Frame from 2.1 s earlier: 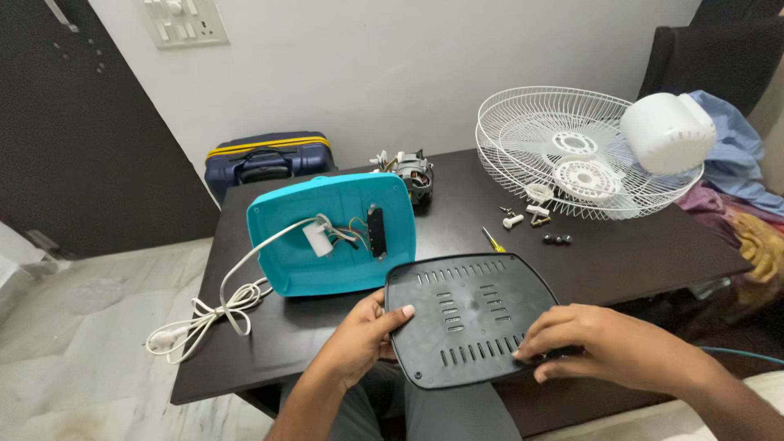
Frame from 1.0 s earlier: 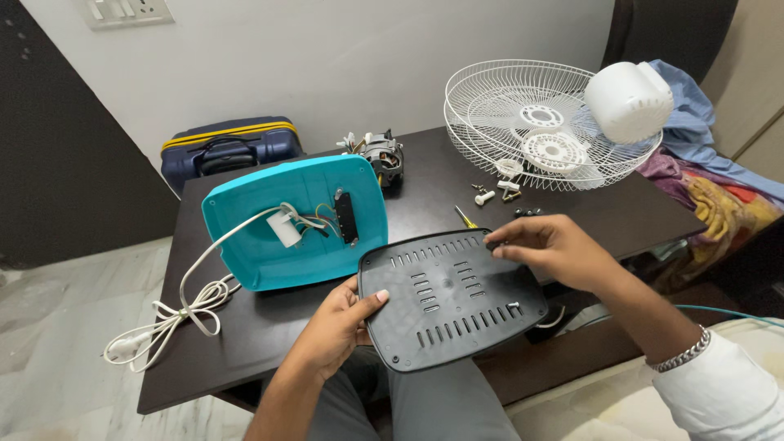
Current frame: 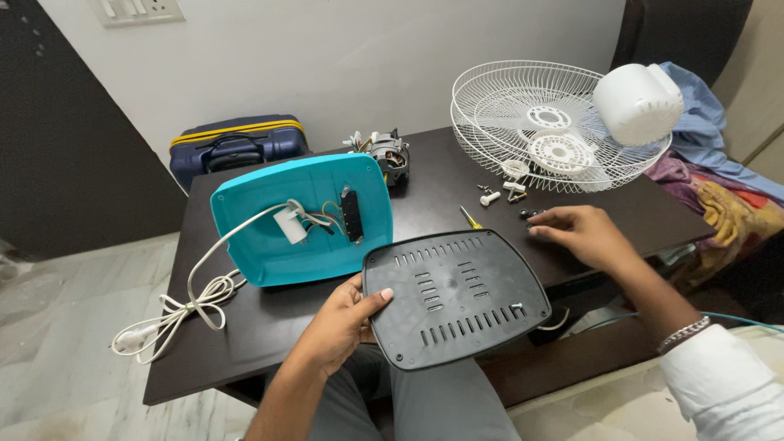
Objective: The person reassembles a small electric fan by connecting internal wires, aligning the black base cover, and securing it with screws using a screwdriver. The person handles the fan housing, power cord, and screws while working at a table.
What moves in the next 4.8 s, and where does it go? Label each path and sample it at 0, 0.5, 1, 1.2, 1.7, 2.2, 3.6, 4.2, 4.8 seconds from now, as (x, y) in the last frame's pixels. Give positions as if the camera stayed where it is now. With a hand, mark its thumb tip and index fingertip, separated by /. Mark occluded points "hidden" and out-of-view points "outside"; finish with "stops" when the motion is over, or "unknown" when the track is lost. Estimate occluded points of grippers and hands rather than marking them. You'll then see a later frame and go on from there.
black vented base cover: (456, 298) (455, 299) (453, 297) (456, 298) (469, 298) (510, 242) (446, 217) stops
small black rubber foot: (532, 230) (523, 228) (523, 228) (523, 228) (523, 228) (523, 228) (523, 228) (548, 212) (448, 212)
small silver screw: (516, 305) (516, 305) (512, 304) (507, 277) hidden hidden hidden hidden (479, 189)
left hand: (388, 289)/(396, 280) (388, 291)/(394, 281) (390, 291)/(395, 282) (389, 290)/(395, 280) (394, 288)/(403, 275) (390, 244)/(396, 238) (492, 240)/(493, 226) (512, 236)/(527, 226) (474, 202)/(477, 188)
right hand: (536, 231)/(531, 220) (524, 242)/(518, 225) (511, 311)/(510, 301) (521, 281)/(520, 276) (550, 268)/(540, 275) (583, 227)/(563, 231) (583, 215)/(576, 205) (552, 207)/(559, 203) (487, 187)/(486, 182)

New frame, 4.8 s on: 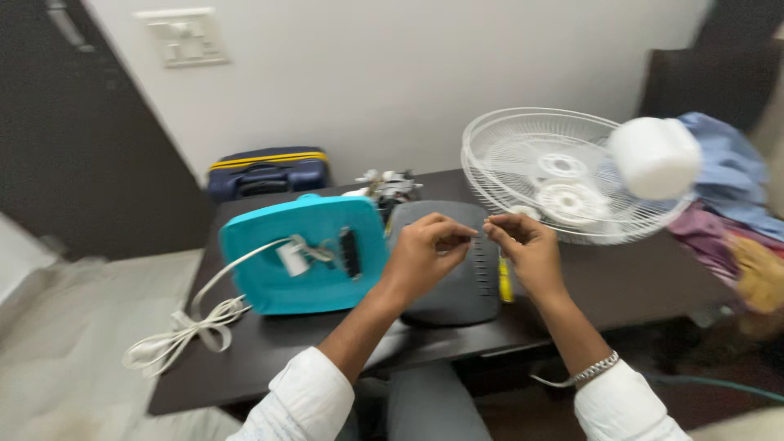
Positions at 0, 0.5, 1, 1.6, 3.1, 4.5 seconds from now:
small black rubber foot: (446, 253) (331, 246) (302, 247) (304, 248) (348, 270) (548, 272)
small silver screw: (479, 232) (333, 237) (310, 241) (312, 241) hidden hidden
left hand: (470, 245)/(474, 232) (323, 248)/(321, 232) (306, 255)/(304, 236) (311, 259)/(308, 240) (347, 275)/(357, 262) (483, 293)/(486, 279)
right hand: (489, 229)/(489, 224) (355, 251)/(351, 244) (326, 252)/(322, 246) (328, 253)/(325, 249) (364, 275)/(358, 257) (554, 276)/(556, 263)

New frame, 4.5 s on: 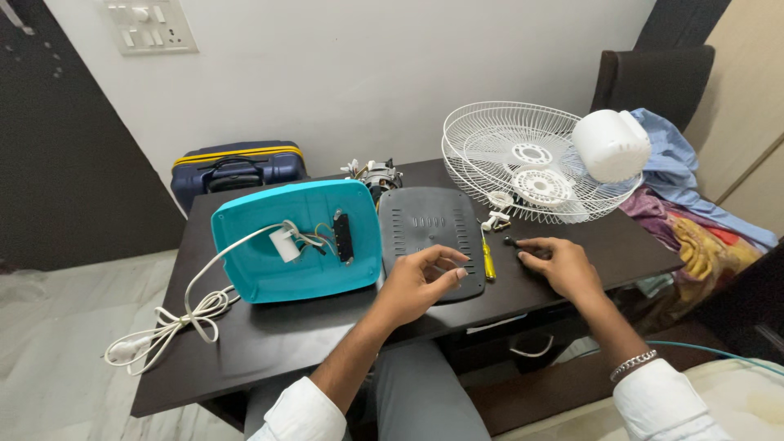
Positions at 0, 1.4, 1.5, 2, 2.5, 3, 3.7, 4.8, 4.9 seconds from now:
black vented base cover: (430, 239) (457, 225) (457, 223) (431, 236) (361, 253) (373, 241) (376, 245) (336, 284) (330, 266)
teal fan base housing: (298, 240) (298, 240) (298, 240) (298, 240) (275, 251) (280, 255) (263, 258) (149, 250) (149, 250)
white power cord: (175, 325) (175, 325) (190, 319) (192, 326) (198, 318) (154, 336) (150, 335) (121, 349) (121, 349)
left hand: (462, 274)/(464, 261) (216, 268)/(191, 222) (215, 258)/(206, 220) (220, 279)/(223, 282) (223, 261)/(235, 243) (269, 269)/(277, 262) (234, 268)/(231, 266) (270, 278)/(266, 256) (257, 276)/(254, 256)
right hand: (522, 257)/(524, 245) (496, 185)/(495, 199) (497, 173)/(489, 190) (467, 181)/(442, 193) (406, 200)/(389, 208) (418, 198)/(400, 198) (426, 208)/(409, 206) (427, 244)/(393, 233) (427, 244)/(398, 232)

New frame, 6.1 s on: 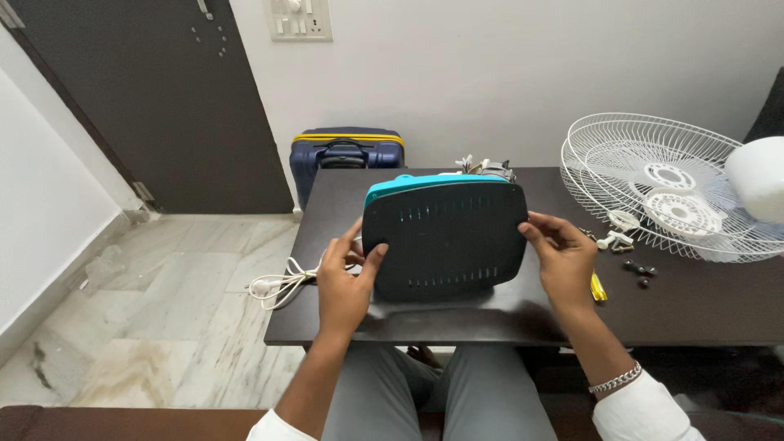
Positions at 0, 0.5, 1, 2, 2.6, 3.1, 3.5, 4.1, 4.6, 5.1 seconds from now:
black vented base cover: (445, 240) (455, 189) (454, 231) (441, 235) (445, 227) (450, 229) (452, 238) (451, 232) (443, 224) (443, 225)
teal fan base housing: (435, 184) (435, 184) (438, 185) (444, 188) (446, 175) (451, 176) (457, 184) (461, 175) (450, 170) (444, 169)
left hand: (385, 251)/(365, 223) (411, 258)/(392, 240) (392, 262)/(372, 226) (384, 233)/(367, 218) (390, 225)/(369, 210) (394, 231)/(376, 196) (417, 255)/(379, 199) (414, 286)/(374, 186) (398, 277)/(366, 186) (400, 280)/(366, 192)
right hand: (523, 227)/(528, 217) (511, 257)/(528, 236) (545, 239)/(542, 220) (512, 210)/(516, 201) (514, 200)/(518, 192) (526, 199)/(523, 189) (501, 211)/(532, 192) (499, 204)/(508, 191) (486, 208)/(506, 184) (484, 211)/(504, 192)

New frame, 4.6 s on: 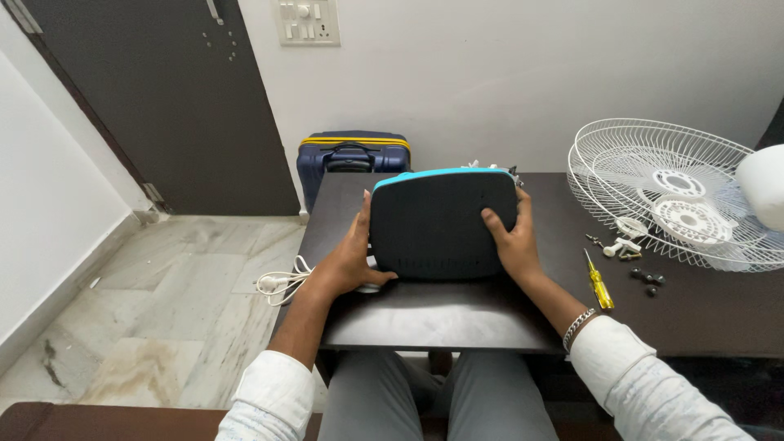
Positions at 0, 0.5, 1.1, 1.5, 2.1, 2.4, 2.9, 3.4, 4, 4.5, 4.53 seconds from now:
left hand: (395, 279)/(363, 187) (398, 282)/(364, 193) (383, 241)/(363, 193) (376, 237)/(367, 197) (371, 236)/(372, 204) (373, 240)/(372, 204) (369, 232)/(369, 198) (369, 235)/(368, 201) (372, 236)/(366, 199) (369, 237)/(370, 203) (369, 237)/(370, 203)
right hand: (485, 211)/(507, 186) (484, 214)/(505, 194) (501, 215)/(518, 183) (510, 212)/(514, 184) (520, 215)/(520, 184) (519, 219)/(523, 180) (511, 227)/(520, 182) (510, 224)/(521, 189) stops

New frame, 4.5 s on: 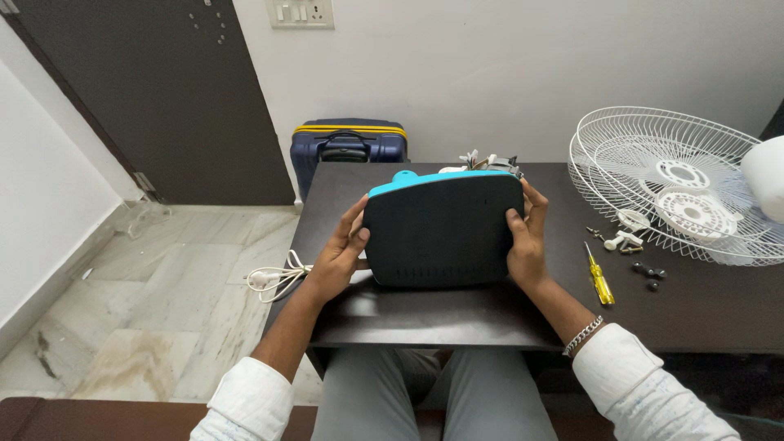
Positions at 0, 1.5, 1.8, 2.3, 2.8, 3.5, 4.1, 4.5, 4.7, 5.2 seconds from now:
black vented base cover: (442, 232) (436, 229) (437, 230) (435, 222) (438, 214) (438, 219) stops
teal fan base housing: (439, 175) (434, 175) (438, 175) (441, 169) (444, 165) (442, 168) (449, 165) (453, 165) (451, 166) (442, 167)
metal fan motor: (500, 164) (500, 164) (500, 164) (500, 164) (491, 163) (494, 164) (508, 170) (516, 170) stops
left hand: (365, 232)/(367, 196) (375, 237)/(354, 198) (404, 229)/(373, 181) (439, 203)/(399, 171) (438, 199)/(402, 168) (440, 202)/(406, 172) (444, 201)/(411, 167) (437, 197)/(410, 158) (430, 197)/(404, 156) (376, 197)/(369, 172)
right hand: (512, 214)/(522, 181) (497, 216)/(517, 182) (494, 217)/(513, 183) (505, 206)/(514, 174) (479, 189)/(478, 154) (487, 193)/(486, 159) (502, 205)/(501, 174) (533, 180)/(516, 171) (511, 199)/(525, 173) (505, 219)/(522, 185)

